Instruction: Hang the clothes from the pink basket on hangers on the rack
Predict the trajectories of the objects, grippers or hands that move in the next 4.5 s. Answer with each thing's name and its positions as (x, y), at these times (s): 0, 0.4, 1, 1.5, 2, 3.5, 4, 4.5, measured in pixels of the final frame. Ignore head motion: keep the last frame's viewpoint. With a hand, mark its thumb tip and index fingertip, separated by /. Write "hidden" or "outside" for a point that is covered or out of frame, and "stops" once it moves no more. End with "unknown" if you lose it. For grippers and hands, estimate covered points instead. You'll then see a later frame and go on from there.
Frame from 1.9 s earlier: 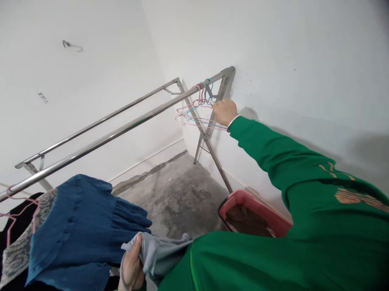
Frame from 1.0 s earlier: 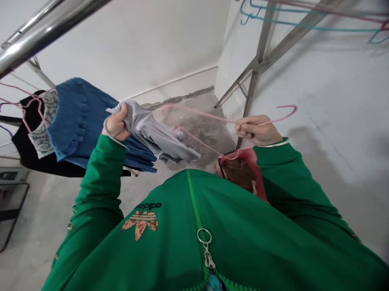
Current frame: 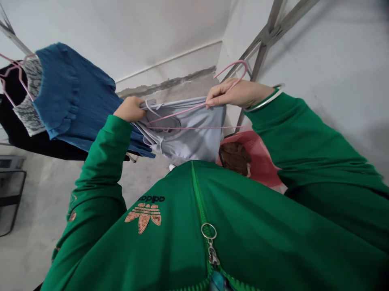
light grey shirt: (185, 133) (190, 126) (193, 111) (198, 107) (196, 116) (183, 114) (175, 106) (170, 108)
pink wire hanger: (198, 115) (199, 106) (208, 91) (210, 88) (205, 93) (168, 100) (153, 89) (154, 92)
left hand: (146, 112)/(145, 112) (158, 96)/(156, 108) (165, 117)/(160, 112) (181, 99)/(180, 98) (188, 91)/(186, 92) (141, 102)/(141, 95) (130, 95)/(126, 93) (129, 97)/(130, 82)
right hand: (205, 106)/(208, 109) (203, 96)/(206, 101) (202, 86)/(203, 90) (206, 84)/(209, 87) (216, 85)/(214, 70) (243, 82)/(243, 77) (235, 104)/(233, 83) (235, 85)/(231, 76)

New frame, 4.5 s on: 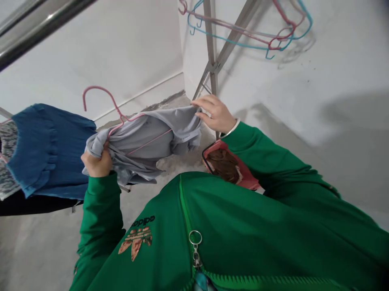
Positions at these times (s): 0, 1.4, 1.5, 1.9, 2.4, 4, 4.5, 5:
light grey shirt: (146, 144) (173, 134) (172, 134) (169, 135) (166, 142) (172, 139) (174, 139) (169, 142)
pink wire hanger: (129, 133) (163, 119) (163, 119) (167, 121) (165, 127) (149, 145) (144, 146) (138, 147)
left hand: (107, 143)/(106, 131) (151, 166)/(153, 164) (140, 161)/(142, 160) (124, 156)/(129, 155) (117, 145)/(117, 152) (143, 150)/(136, 159) (136, 152)/(132, 162) (130, 152)/(126, 162)
right hand: (194, 116)/(189, 109) (194, 99)/(194, 101) (195, 99)/(195, 101) (199, 101)/(198, 102) (197, 106)/(197, 107) (188, 87)/(183, 95) (186, 85)/(190, 92) (190, 86)/(191, 100)

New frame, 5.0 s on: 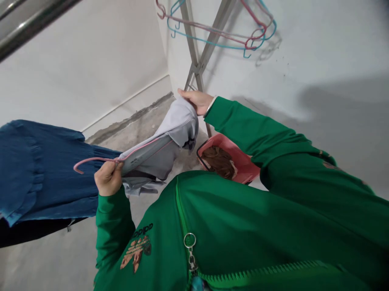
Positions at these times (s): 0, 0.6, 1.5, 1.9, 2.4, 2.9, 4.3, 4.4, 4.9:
light grey shirt: (161, 147) (151, 150) (159, 164) (174, 169) (165, 175) (148, 187) (159, 160) (158, 159) (142, 154)
pink wire hanger: (129, 156) (124, 151) (156, 156) (168, 190) (170, 195) (153, 174) (155, 142) (153, 140) (119, 138)
left hand: (121, 162)/(118, 172) (116, 156)/(117, 167) (151, 163)/(154, 158) (166, 181)/(174, 185) unknown
right hand: (175, 90)/(178, 104) (176, 101)/(177, 108) (163, 162)/(155, 145) (170, 209)/(183, 198) (167, 226)/(182, 211) (147, 167)/(164, 170) (118, 115)/(145, 126) (117, 108)/(137, 121) (184, 114)/(180, 109)

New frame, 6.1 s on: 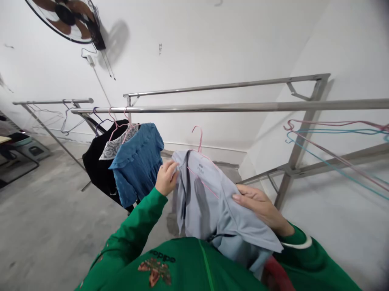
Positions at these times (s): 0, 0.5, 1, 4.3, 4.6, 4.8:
light grey shirt: (214, 209) (169, 170) (148, 160) (161, 158) stops
pink wire hanger: (199, 166) (163, 128) (150, 132) hidden hidden hidden
olive khaki garment: hidden hidden hidden outside outside (285, 276)
left hand: (177, 172)/(179, 164) (152, 193)/(157, 191) (153, 201)/(158, 201) outside outside (286, 276)/(269, 269)
right hand: (231, 195)/(222, 194) (168, 152)/(173, 158) (151, 159)/(154, 163) (312, 288)/(305, 289) outside outside

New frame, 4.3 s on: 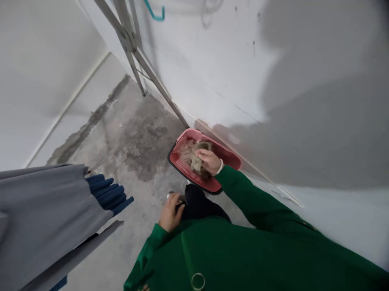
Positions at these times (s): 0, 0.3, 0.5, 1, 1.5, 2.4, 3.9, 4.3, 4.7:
olive khaki garment: (201, 159) (182, 210) (151, 252) outside outside outside (91, 270) (95, 255) (82, 263)
pink wire hanger: outside outside outside outside outside outside outside outside (38, 103)
left hand: (183, 205)/(182, 194) (182, 206)/(181, 197) (137, 261)/(134, 259) outside outside/(37, 288) outside/(35, 290) (45, 275)/(57, 259) (50, 256)/(62, 252) (32, 264)/(39, 275)
right hand: (193, 155)/(193, 158) (177, 268)/(175, 252) outside unknown

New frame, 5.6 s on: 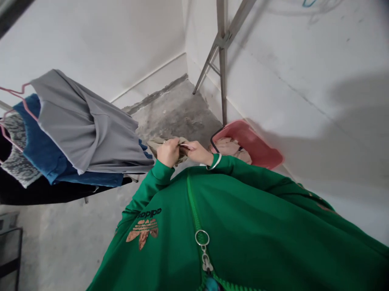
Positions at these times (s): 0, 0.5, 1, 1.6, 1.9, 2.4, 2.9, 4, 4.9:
olive khaki garment: (170, 149) (167, 152) (173, 151) (185, 151) (189, 148) (175, 148) (179, 153) (177, 154) (171, 148)
pink wire hanger: (184, 147) (186, 150) (189, 149) (197, 141) (199, 134) (198, 129) (185, 134) (180, 137) (157, 136)
left hand: (175, 143)/(176, 141) (148, 136)/(149, 139) (158, 135)/(157, 137) (176, 143)/(177, 136) (175, 140)/(179, 138) (164, 136)/(165, 133) (154, 143)/(155, 138) (147, 138)/(149, 136) (146, 139)/(150, 136)
right hand: (180, 148)/(181, 152) (199, 147)/(199, 151) (194, 145)/(199, 152) (190, 139)/(189, 144) (190, 132)/(191, 134) (187, 145)/(190, 137) (210, 134)/(214, 116) (210, 137)/(203, 127) (213, 135)/(207, 128)

